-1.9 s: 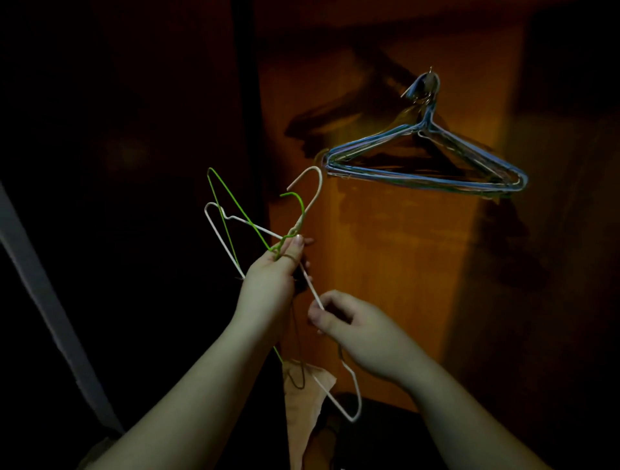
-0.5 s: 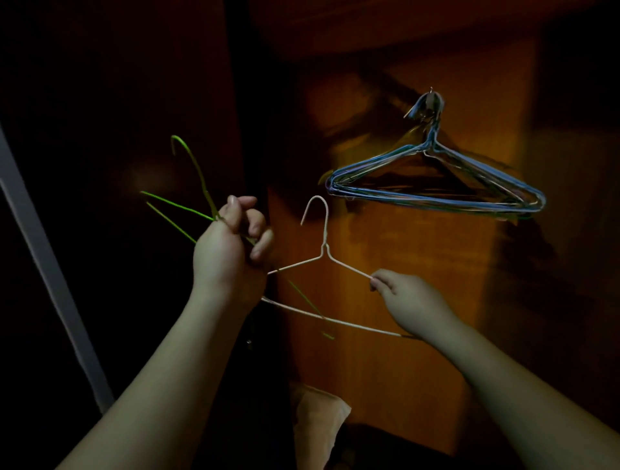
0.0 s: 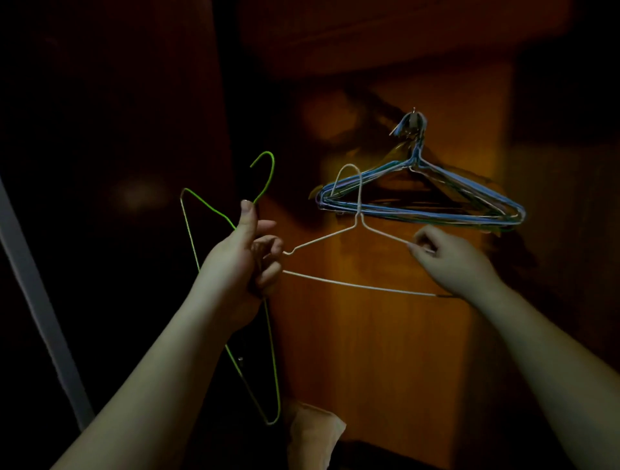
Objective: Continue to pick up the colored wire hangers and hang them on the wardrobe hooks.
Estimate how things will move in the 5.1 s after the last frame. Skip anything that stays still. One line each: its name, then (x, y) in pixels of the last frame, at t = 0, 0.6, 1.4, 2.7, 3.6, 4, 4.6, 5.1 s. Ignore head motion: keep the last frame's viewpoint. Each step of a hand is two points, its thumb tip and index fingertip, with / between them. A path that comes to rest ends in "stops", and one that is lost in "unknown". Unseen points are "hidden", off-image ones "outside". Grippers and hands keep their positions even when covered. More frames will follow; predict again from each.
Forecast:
white wire hanger: (358, 257) (419, 181) (412, 197) stops
lime green wire hanger: (232, 291) (259, 262) (267, 265) (255, 272) (259, 270) (313, 294) (411, 243) (434, 193)
left hand: (248, 198)/(279, 225) (296, 180)/(319, 204) (302, 185)/(325, 210) (289, 194)/(312, 218) (328, 233)/(348, 251) (356, 239)/(385, 248) (410, 209)/(421, 230) (358, 176)/(355, 176)
right hand: (406, 244)/(410, 247) (474, 164)/(476, 172) (461, 180)/(463, 186) (457, 179)/(462, 182) (343, 287)/(345, 303) (371, 286)/(374, 287) (448, 224)/(437, 220) (471, 151)/(460, 152)

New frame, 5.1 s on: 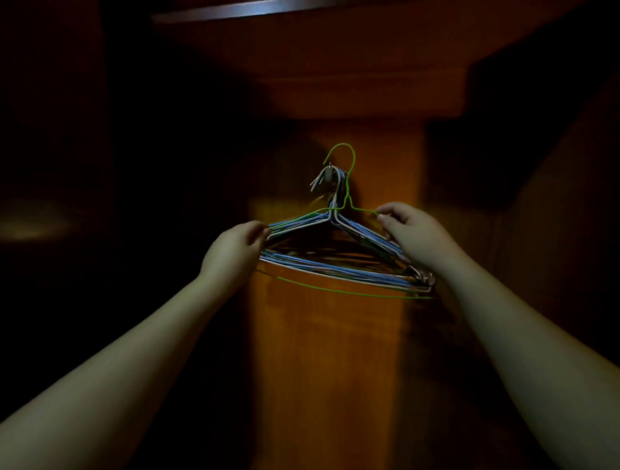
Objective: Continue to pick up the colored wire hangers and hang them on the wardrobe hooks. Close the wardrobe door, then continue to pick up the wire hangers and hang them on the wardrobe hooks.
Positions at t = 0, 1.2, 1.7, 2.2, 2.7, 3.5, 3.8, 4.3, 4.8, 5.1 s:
left hand: (266, 227)/(266, 226) (270, 236)/(263, 237) (269, 210)/(260, 217) (275, 240)/(270, 225) (264, 247)/(270, 236) (270, 254)/(262, 224) (257, 258)/(250, 238) (167, 416)/(171, 404) outside (111, 445)/(103, 426)
right hand: (380, 212)/(370, 211) (360, 225)/(367, 226) unknown

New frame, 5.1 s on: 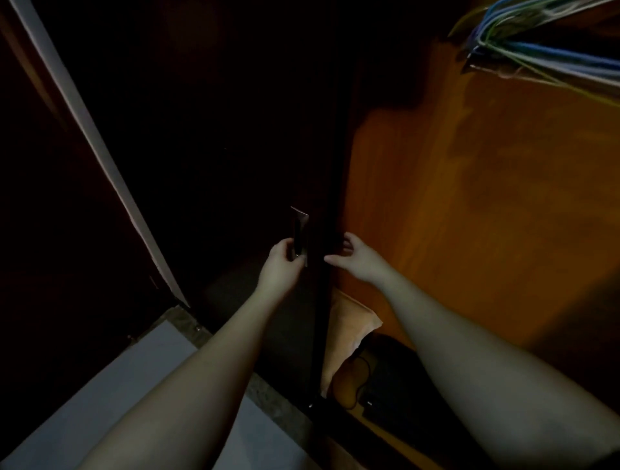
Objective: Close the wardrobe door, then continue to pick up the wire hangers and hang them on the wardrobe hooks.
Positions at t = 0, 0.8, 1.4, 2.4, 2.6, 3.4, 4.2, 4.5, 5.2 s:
wooden sliding door with metal handle: (218, 165) (218, 165) (218, 165) (336, 231) (364, 240) (527, 291) outside outside outside
plain wooden sliding door panel: (336, 184) (347, 187) (383, 199) (479, 249) (505, 257) outside outside outside outside
left hand: (303, 254)/(292, 236) (302, 250)/(300, 233) (328, 264)/(323, 246) (388, 308)/(384, 279) (406, 319)/(402, 289) (512, 381)/(515, 344) outside outside outside
right hand: (325, 258)/(344, 231) (332, 258)/(335, 249) (372, 278)/(373, 266) (483, 333)/(483, 317) (508, 345)/(508, 329) outside outside outside unknown

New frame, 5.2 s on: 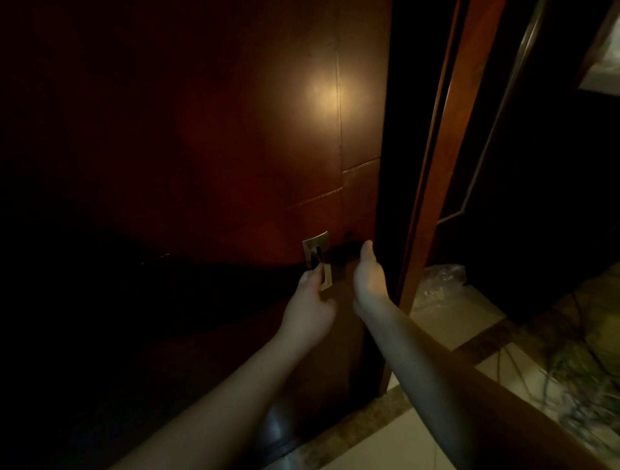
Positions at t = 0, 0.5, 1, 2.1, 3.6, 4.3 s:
wooden sliding door with metal handle: (179, 228) (203, 222) (229, 219) (294, 255) hidden hidden
plain wooden sliding door panel: (345, 202) (363, 197) hidden hidden hidden hidden
left hand: (332, 297)/(321, 256) (340, 296)/(332, 254) (364, 279)/(357, 243) (459, 362)/(454, 344) outside outside

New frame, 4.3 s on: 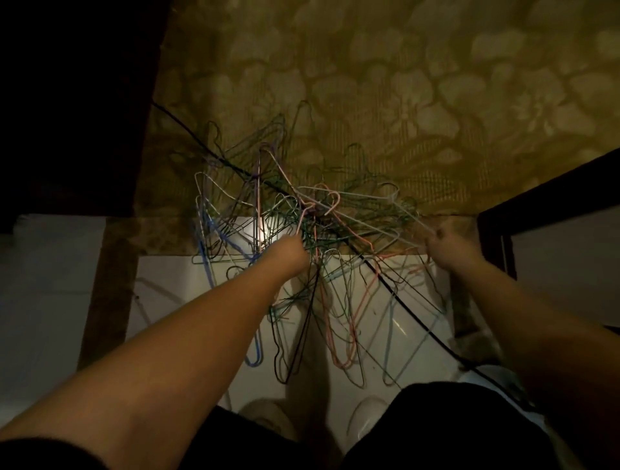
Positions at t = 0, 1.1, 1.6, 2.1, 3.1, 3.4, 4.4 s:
pale pink wire hanger: (283, 208) (343, 210) (307, 198) (254, 211) (272, 213) (263, 209) (234, 131)
light blue wire hanger: (373, 213) (372, 182) (325, 197) (268, 210) (271, 182) (268, 180) (286, 133)
dark green wire hanger: (373, 189) (373, 189) (399, 170) (365, 163) (338, 168) (334, 175) (321, 141)
left hand: (302, 254)/(296, 247) (353, 187)/(355, 193) (313, 149)/(314, 159) (255, 196)/(260, 203) (270, 168)/(279, 169) (260, 171)/(267, 179) (271, 155)/(284, 163)
right hand: (429, 235)/(434, 240) (400, 205)/(397, 215) (397, 174)/(393, 201) (381, 126)/(366, 135) (361, 179)/(365, 188) (340, 187)/(343, 207) (338, 179)/(337, 176)

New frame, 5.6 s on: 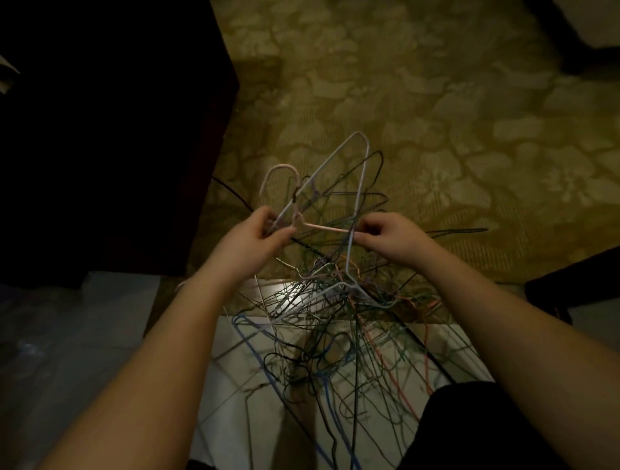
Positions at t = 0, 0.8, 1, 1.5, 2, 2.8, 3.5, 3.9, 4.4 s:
pale pink wire hanger: (286, 254) (290, 265) (283, 262) (269, 249) (264, 228) (294, 253) (249, 203) (234, 192) (225, 162)
light blue wire hanger: (315, 223) (326, 232) (324, 232) (300, 216) (279, 200) (304, 233) (231, 198) (219, 187) (209, 162)
dark green wire hanger: (373, 233) (385, 243) (391, 241) (401, 212) (369, 192) (357, 215) (270, 131) (251, 115) (173, 61)
left hand: (294, 228)/(289, 226) (296, 237)/(294, 241) (292, 236)/(288, 245) (268, 221)/(267, 231) (259, 205)/(259, 210) (307, 219)/(309, 231) (232, 176)/(238, 193) (217, 167)/(224, 182) (184, 134)/(196, 153)
right hand: (349, 236)/(351, 239) (400, 198)/(389, 201) (412, 179)/(414, 182) (471, 133)/(468, 144) (429, 110)/(431, 112) (346, 132)/(354, 133) (339, 245)/(338, 237) (300, 265)/(305, 279) (318, 264)/(316, 265)

